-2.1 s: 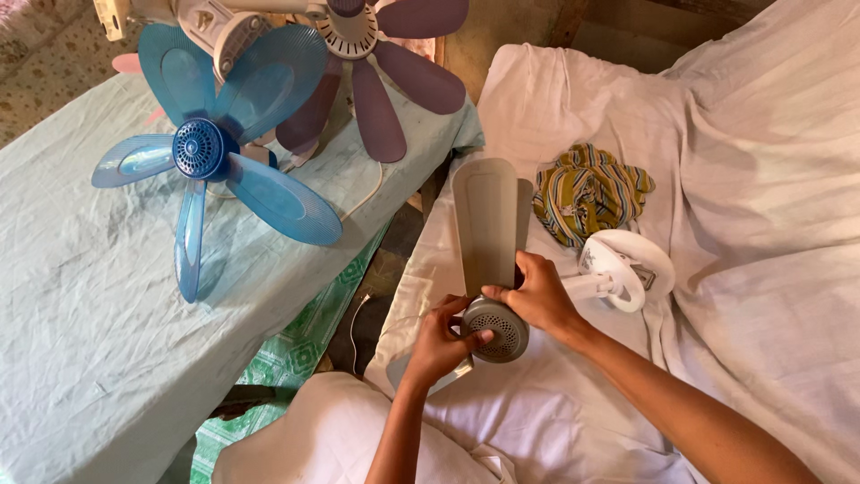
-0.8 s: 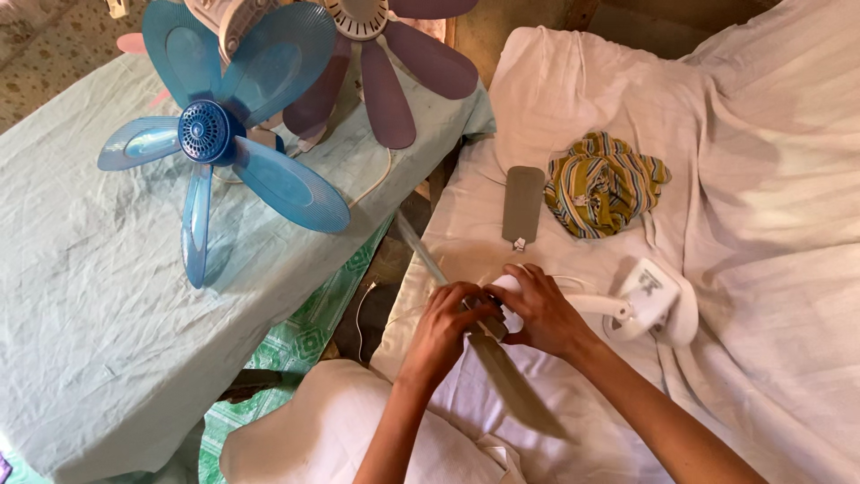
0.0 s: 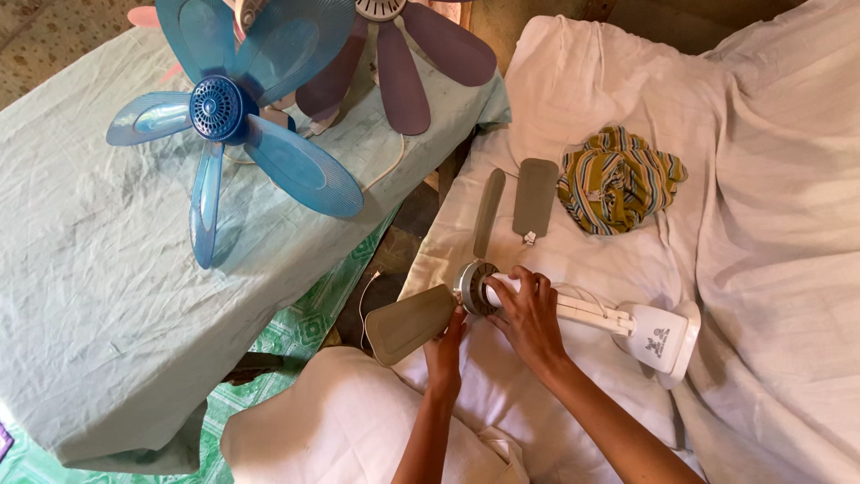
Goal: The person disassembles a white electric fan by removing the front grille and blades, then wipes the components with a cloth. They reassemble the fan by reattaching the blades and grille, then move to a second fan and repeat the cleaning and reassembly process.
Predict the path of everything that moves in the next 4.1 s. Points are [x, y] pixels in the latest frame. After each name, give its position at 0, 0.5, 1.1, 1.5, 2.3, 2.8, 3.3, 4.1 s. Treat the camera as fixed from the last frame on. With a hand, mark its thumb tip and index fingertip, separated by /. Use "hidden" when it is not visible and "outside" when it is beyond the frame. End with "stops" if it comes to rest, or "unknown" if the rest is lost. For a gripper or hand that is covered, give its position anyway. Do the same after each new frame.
grey fan blade: [408, 324] [421, 314] [436, 314] [421, 308] [426, 294] [432, 311] [427, 266] [404, 322]
left hand: [458, 310]/[456, 300] [464, 293]/[470, 303] [465, 294]/[472, 302] [462, 288]/[469, 301] [463, 286]/[465, 293] [464, 288]/[469, 290] [463, 282]/[460, 286] [454, 297]/[458, 316]
right hand: [493, 319]/[490, 277] [476, 317]/[469, 258] [473, 310]/[469, 259] [471, 313]/[469, 258] [468, 306]/[468, 255] [469, 296]/[472, 253] [472, 308]/[469, 253] [474, 309]/[474, 251]

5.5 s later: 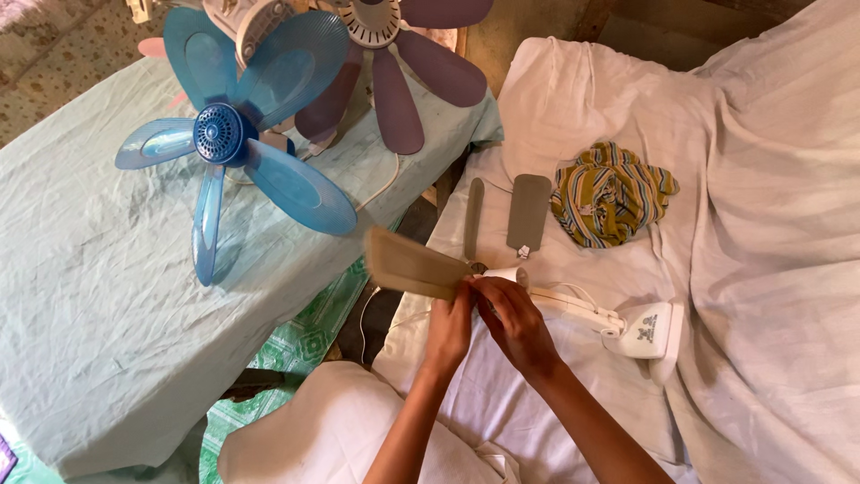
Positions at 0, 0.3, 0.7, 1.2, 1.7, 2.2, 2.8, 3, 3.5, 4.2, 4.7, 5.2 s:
white clip fan body with grey hub: [511, 282] [508, 288] [507, 285] [504, 283] [498, 287] [496, 337] [520, 297] [519, 297] [534, 308] [548, 304] stops
grey fan blade: [415, 268] [473, 212] [545, 188] [540, 205] stops
grey fan blade: [473, 219] [476, 202] [477, 219] [476, 216] [471, 218] [405, 290] [540, 134] [616, 147] [619, 162] [622, 163] [619, 154] [626, 156]
left hand: [466, 281]/[476, 291] [515, 278]/[499, 270] [500, 301]/[495, 288] [471, 305]/[473, 294] [468, 310]/[450, 279] [468, 318]/[460, 301] [510, 341]/[463, 231] [546, 340]/[503, 233] [567, 339]/[511, 245] [587, 331]/[528, 244] [585, 332]/[529, 238] [577, 335]/[526, 236]
right hand: [482, 302]/[478, 278] [507, 281]/[513, 256] [536, 239]/[549, 225] [535, 251]/[547, 238] [479, 297]/[498, 272] [482, 352]/[498, 319] [544, 290]/[527, 268] [545, 263]/[513, 249] [566, 262]/[562, 247] [565, 246]/[571, 224] [562, 242]/[561, 221] [567, 243]/[570, 226]

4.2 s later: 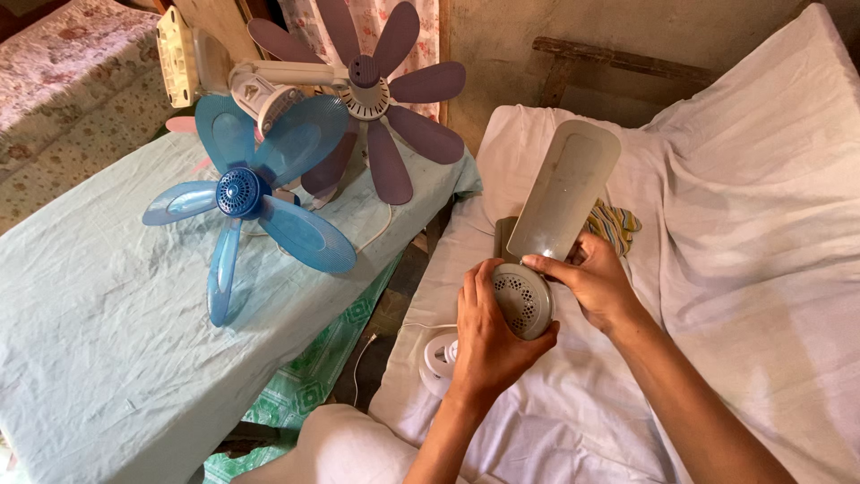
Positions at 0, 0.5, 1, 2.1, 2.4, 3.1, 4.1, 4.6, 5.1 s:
white clip fan body with grey hub: [516, 304] [517, 299] [515, 299] [515, 295] [514, 296] [510, 289] [510, 284] [509, 278] [511, 273]
grey fan blade: [564, 191] [561, 184] [566, 186] [589, 187] [579, 181] [582, 185] [574, 179] stops
left hand: [552, 327]/[498, 258] [550, 328]/[498, 254] [544, 331]/[496, 252] [543, 328]/[500, 247] [542, 332]/[501, 246] [533, 321]/[502, 237] [531, 321]/[497, 236] [533, 309]/[498, 231] [537, 302]/[495, 229]
right hand: [530, 261]/[534, 243] [527, 257]/[526, 241] [531, 258]/[533, 244] [535, 254]/[536, 238] [534, 256]/[537, 242] [525, 245]/[529, 241] [526, 244]/[526, 230] [526, 237]/[529, 229] [525, 231]/[528, 223]

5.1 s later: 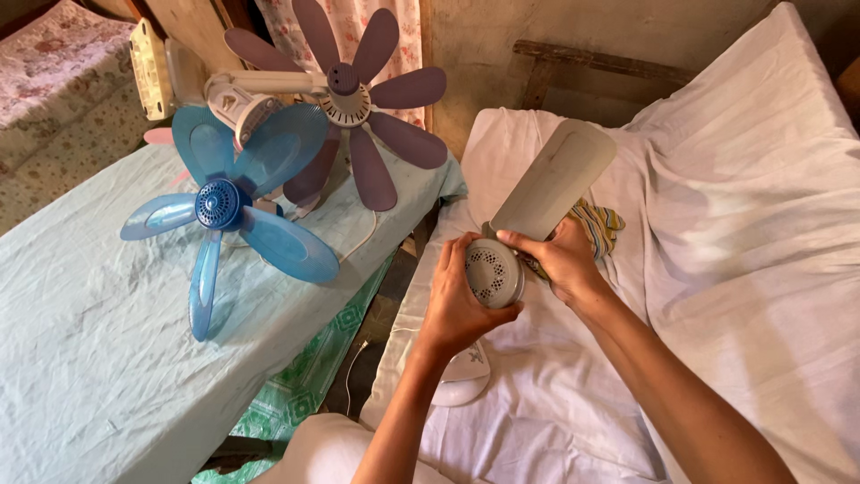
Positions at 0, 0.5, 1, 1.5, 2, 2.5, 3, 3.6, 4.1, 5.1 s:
white clip fan body with grey hub: [490, 278] [491, 280] [481, 282] [479, 280] [475, 288] [487, 310] [487, 311] [481, 302] [483, 302] [474, 307]
grey fan blade: [554, 181] [554, 180] [545, 179] [546, 176] [546, 182] [554, 197] [548, 195] [538, 188] [541, 180] [562, 201]
left hand: [518, 307]/[475, 235] [519, 310]/[475, 236] [503, 319]/[473, 240] [506, 311]/[471, 233] [499, 322]/[470, 239] [513, 342]/[477, 260] [515, 340]/[470, 263] [507, 330]/[467, 256] [509, 333]/[470, 254] [498, 337]/[464, 256]
right hand: [505, 236]/[508, 228] [505, 237]/[510, 227] [498, 241]/[500, 232] [495, 236]/[498, 231] [501, 234]/[501, 230] [508, 265]/[511, 252] [504, 265]/[509, 251] [497, 258]/[500, 248] [498, 257]/[497, 247] [493, 266]/[493, 265]

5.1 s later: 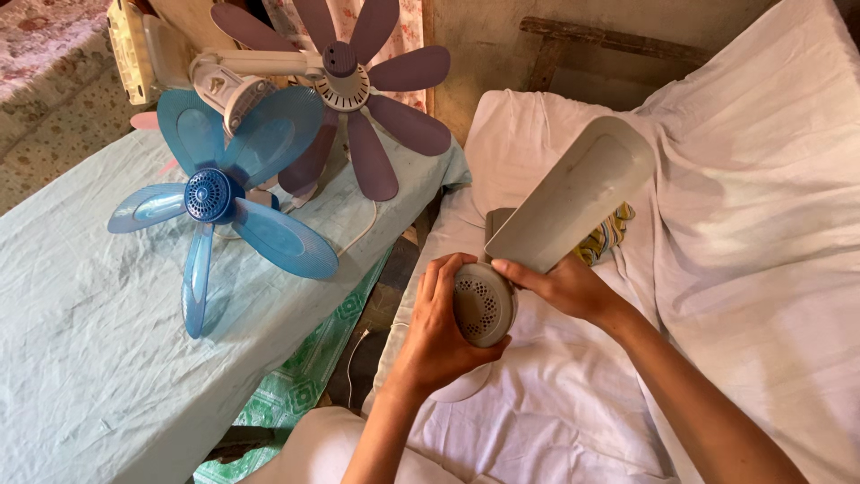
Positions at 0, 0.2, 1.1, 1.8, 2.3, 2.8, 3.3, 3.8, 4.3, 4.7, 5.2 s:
white clip fan body with grey hub: [480, 308] [471, 308] [465, 311] [463, 309] [479, 310] [497, 326] [455, 296] [468, 291] [478, 282] [468, 284] [471, 290]
grey fan blade: [574, 195] [582, 204] [566, 195] [559, 191] [567, 200] [619, 225] [598, 347] [558, 398] [520, 386] [540, 384] [557, 396]
left hand: [504, 338]/[470, 254] [492, 343]/[465, 257] [496, 343]/[453, 259] [493, 342]/[450, 254] [507, 344]/[465, 258] [512, 362]/[491, 273] [458, 338]/[458, 243] [502, 294]/[474, 238] [509, 297]/[496, 234] [499, 301]/[487, 234] [500, 317]/[499, 248]
right hand: [500, 264]/[500, 262] [498, 269]/[498, 267] [488, 267]/[488, 260] [486, 265]/[486, 261] [546, 290]/[553, 315] [524, 293]/[520, 267] [500, 308]/[488, 310] [493, 330]/[483, 351] [500, 317]/[479, 328] [495, 317]/[483, 338] [495, 327]/[490, 352]

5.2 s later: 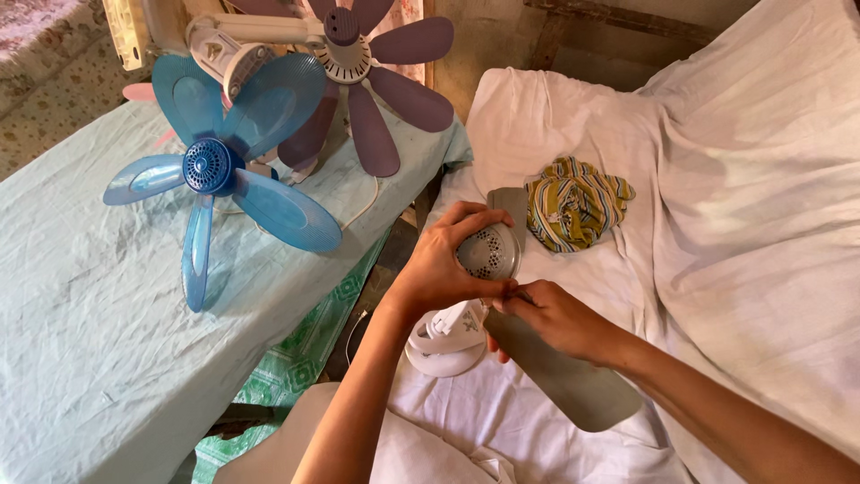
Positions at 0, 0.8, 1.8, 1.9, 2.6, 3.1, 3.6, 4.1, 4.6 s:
white clip fan body with grey hub: [480, 262] [476, 256] [462, 259] [461, 256] [458, 244] [469, 243] [471, 243] [480, 246] [539, 276]
grey fan blade: [564, 368] [588, 318] [564, 258] [571, 250] [518, 198] [515, 204] [515, 203] [525, 205] [525, 205]
left hand: [509, 290]/[509, 220] [502, 283]/[504, 215] [491, 268]/[462, 210] [490, 271]/[460, 214] [487, 261]/[458, 208] [499, 258]/[469, 203] [499, 258]/[471, 204] [517, 258]/[472, 200] [485, 250]/[466, 210]
right hand: [502, 301]/[496, 326] [514, 301]/[503, 319] [560, 205]/[541, 214] [543, 209]/[533, 207] [515, 244]/[514, 240] [507, 249]/[504, 243] [504, 241]/[493, 224] [471, 337]/[488, 284] [488, 321]/[503, 309]

